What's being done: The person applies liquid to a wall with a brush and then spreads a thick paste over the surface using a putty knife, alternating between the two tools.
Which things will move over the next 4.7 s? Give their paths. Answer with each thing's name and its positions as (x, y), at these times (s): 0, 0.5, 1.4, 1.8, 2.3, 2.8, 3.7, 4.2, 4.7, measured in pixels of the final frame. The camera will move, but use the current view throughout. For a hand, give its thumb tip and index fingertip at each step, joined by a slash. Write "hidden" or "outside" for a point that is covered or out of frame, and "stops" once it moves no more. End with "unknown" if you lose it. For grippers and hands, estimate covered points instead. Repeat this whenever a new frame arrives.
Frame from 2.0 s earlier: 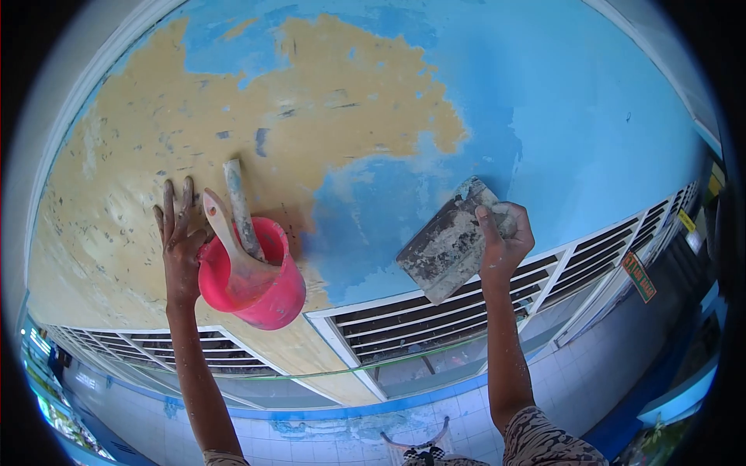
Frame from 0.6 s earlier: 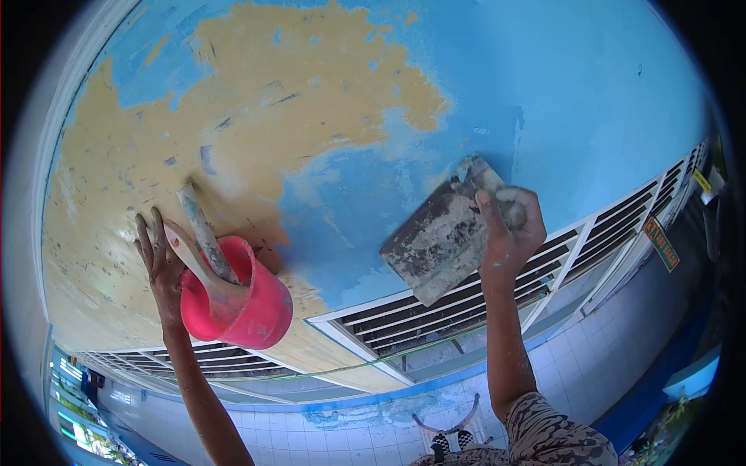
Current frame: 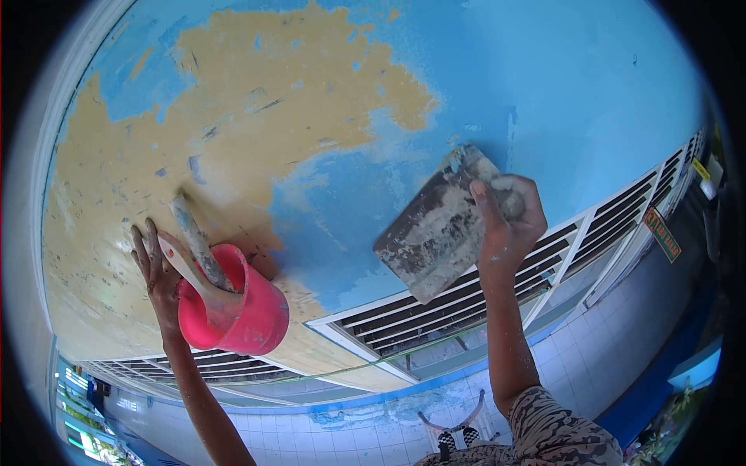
rectangular plastering trowel: (441, 224) (443, 220) (445, 217) (429, 212) (429, 215) (411, 194) (433, 194) (433, 201) (422, 193)
right hand: (476, 182)/(492, 183) (482, 175)/(496, 177) (475, 171)/(491, 170) (463, 161)/(479, 161) (459, 159)/(475, 158) (450, 141)/(468, 138) (475, 141)/(491, 140) (467, 136)/(483, 134) (461, 138)/(478, 135)

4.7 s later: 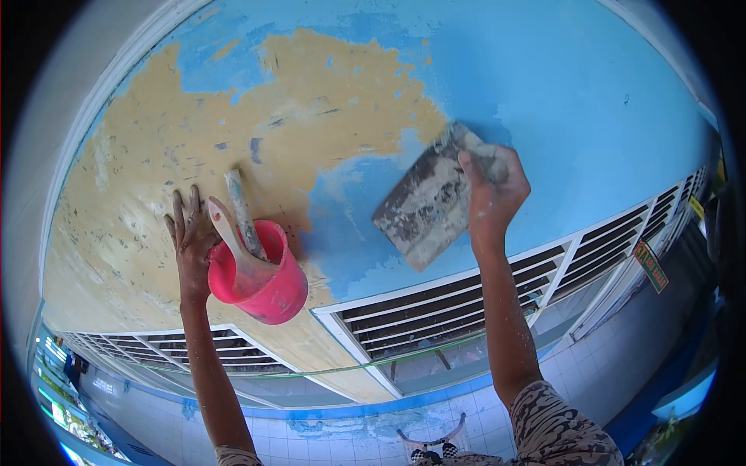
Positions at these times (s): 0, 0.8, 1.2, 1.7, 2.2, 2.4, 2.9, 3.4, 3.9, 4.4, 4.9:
pink plastic dipper with handle: (258, 274) (259, 273) (281, 322) (332, 383) (370, 414) (379, 418) (397, 404) (396, 380) (409, 363) (402, 362) (394, 356)
rectangular plastering trowel: (434, 196) (451, 280) (462, 407) (457, 385) (441, 317) (430, 302) (421, 301) (405, 319) stops
wide paintbrush with wooden handle: (240, 253) (243, 251) (268, 300) (322, 372) (361, 409) (370, 414) (387, 397) (389, 372) (396, 357) (427, 342) (436, 343)
putty knife with crusted gray handle: (242, 212) (248, 213) (272, 265) (318, 343) (350, 389) (356, 393) (380, 375) (383, 347) (392, 334) (379, 343) (371, 336)
left hand: (226, 236)/(225, 226) (220, 238)/(220, 230) (242, 290)/(231, 300) (298, 367)/(284, 382) (342, 419)/(334, 430) (350, 427)/(344, 434) (362, 409)/(356, 415) (367, 387)/(361, 389) (374, 375)/(367, 377) (371, 370)/(365, 373) (365, 364)/(359, 367)
right hand: (467, 158)/(480, 157) (471, 241)/(482, 237) (466, 378)/(471, 364) (474, 359)/(476, 357) (473, 304)/(473, 301) (459, 281)/(464, 280) (451, 287)/(465, 285) (399, 373)/(400, 363) (395, 372)/(407, 358) (429, 337)/(437, 326) (438, 342)/(446, 333)

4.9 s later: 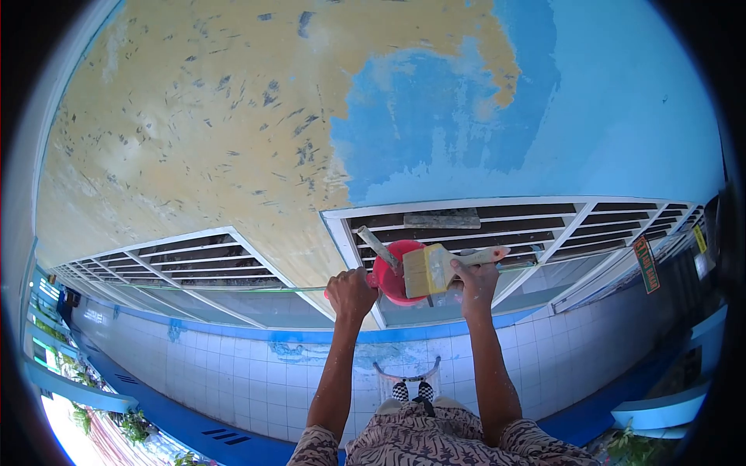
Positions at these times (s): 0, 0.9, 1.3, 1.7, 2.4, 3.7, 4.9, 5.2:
pink plastic dipper with handle: (401, 274) (382, 203) (364, 261) (387, 288) (380, 310) (380, 332) (373, 315) (371, 330)
wide paintbrush with wooden handle: (449, 264) (457, 136) (556, 165) (442, 197) (427, 291) outside outside hidden
putty knife with crusted gray handle: (380, 249) (350, 183) (338, 243) (360, 276) (354, 299) (347, 325) (339, 303) (338, 321)
left hand: (370, 279)/(363, 282) (334, 217)/(322, 223) (328, 269)/(317, 278) (361, 303)/(347, 307) (359, 323)/(349, 333) (358, 348)/(342, 353) (344, 330)/(332, 336) (345, 345)/(333, 349)
right hand: (451, 264)/(459, 257) (458, 148)/(478, 137) (543, 169)/(556, 169) (442, 211)/(448, 206) (426, 293)/(438, 284) outside (148, 1)/outside unknown

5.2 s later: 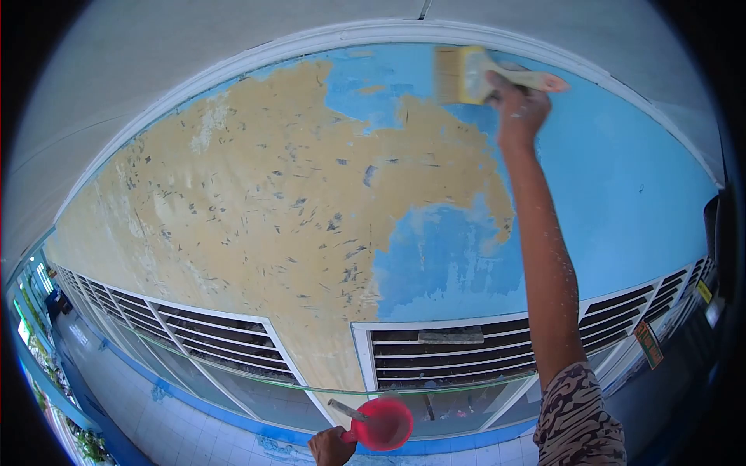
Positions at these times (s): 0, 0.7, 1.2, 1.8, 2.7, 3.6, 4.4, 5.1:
pink plastic dipper with handle: (382, 424) (368, 419) (354, 432) (360, 407) (361, 408) (340, 422) (354, 431) (351, 426)
wide paintbrush with wooden handle: (490, 77) (357, 90) (627, 148) (559, 173) (582, 233) (478, 326) (377, 340) (383, 336)
putty knife with crusted gray handle: (353, 414) (339, 411) (327, 423) (334, 395) (338, 394) (315, 412) (326, 425) (327, 431)
left hand: (357, 434)/(344, 437) (347, 432)/(332, 436) (333, 441)/(320, 444) (334, 414)/(321, 419) (332, 412)/(323, 414) (311, 428)/(303, 432) (331, 444)/(318, 448) (353, 452)/(337, 460)
right hand: (489, 74)/(503, 67) (360, 110)/(351, 93) (624, 145)/(631, 143) (562, 181)/(566, 171) (572, 239)/(577, 234) (468, 336)/(471, 332) (380, 350)/(378, 345) (393, 341)/(392, 336)

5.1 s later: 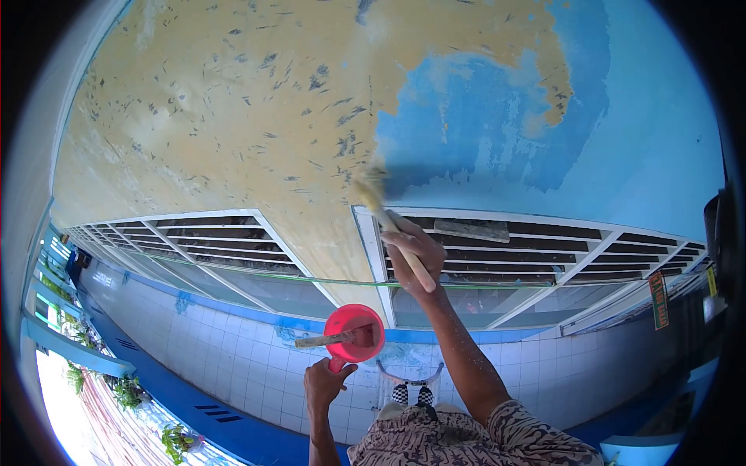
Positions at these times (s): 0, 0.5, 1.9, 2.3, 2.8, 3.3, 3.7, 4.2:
pink plastic dipper with handle: (354, 333) (370, 318) (378, 316) (379, 324) (376, 318) (393, 306) (390, 280) (383, 267)
wide paintbrush with wooden handle: (390, 228) (520, 187) (375, 139) (603, 176) (572, 210) (476, 235) (553, 218) (658, 132)
putty knife with crusted gray handle: (328, 339) (342, 329) (352, 325) (350, 333) (349, 327) (365, 312) (359, 286) (349, 270)
left hand: (355, 365)/(339, 373) (366, 356)/(361, 362) (373, 361)/(369, 358) (371, 365)/(369, 363) (367, 360)/(364, 362) (382, 348)/(378, 349) (377, 327)/(374, 327) (365, 317)/(365, 312)
right hand: (403, 235)/(402, 230) (502, 197)/(508, 191) (381, 161)/(368, 143) (592, 174)/(604, 174) (570, 222)/(574, 222) (483, 243)/(485, 240) (542, 224)/(547, 222) (635, 125)/(644, 119)

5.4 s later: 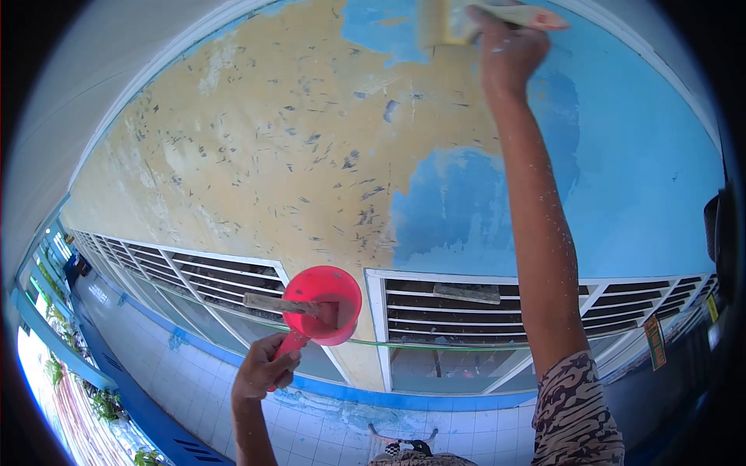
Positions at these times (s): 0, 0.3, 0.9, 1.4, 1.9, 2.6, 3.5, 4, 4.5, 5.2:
pink plastic dipper with handle: (322, 305) (306, 269) (349, 277) (414, 302) (403, 332) (389, 346) (397, 302) (402, 270) (452, 279) (459, 293)
wide paintbrush with wooden handle: (480, 19) (359, 46) (654, 103) (563, 191) (467, 267) (454, 280) (499, 222) (575, 87) (484, 19) (355, 7)
putty knife with crusted gray handle: (288, 306) (268, 258) (309, 265) (381, 287) (377, 325) (363, 342) (368, 289) (364, 249) (420, 252) (429, 265)
left hand: (299, 351)/(301, 348) (262, 313)/(270, 305) (294, 320)/(306, 311) (365, 335)/(367, 332) (374, 363)/(374, 362) (369, 376)/(370, 374) (360, 331)/(363, 330) (356, 299)/(358, 301) (408, 298)/(403, 305) (413, 318)/(409, 319)
right hand: (478, 12)/(483, 33) (350, 62)/(338, 47) (634, 96)/(640, 92) (562, 205)/(568, 200) (465, 278)/(466, 271) (445, 287)/(444, 282) (501, 225)/(508, 218) (560, 99)/(566, 84) (480, 16)/(495, 6) (347, 21)/(336, 3)

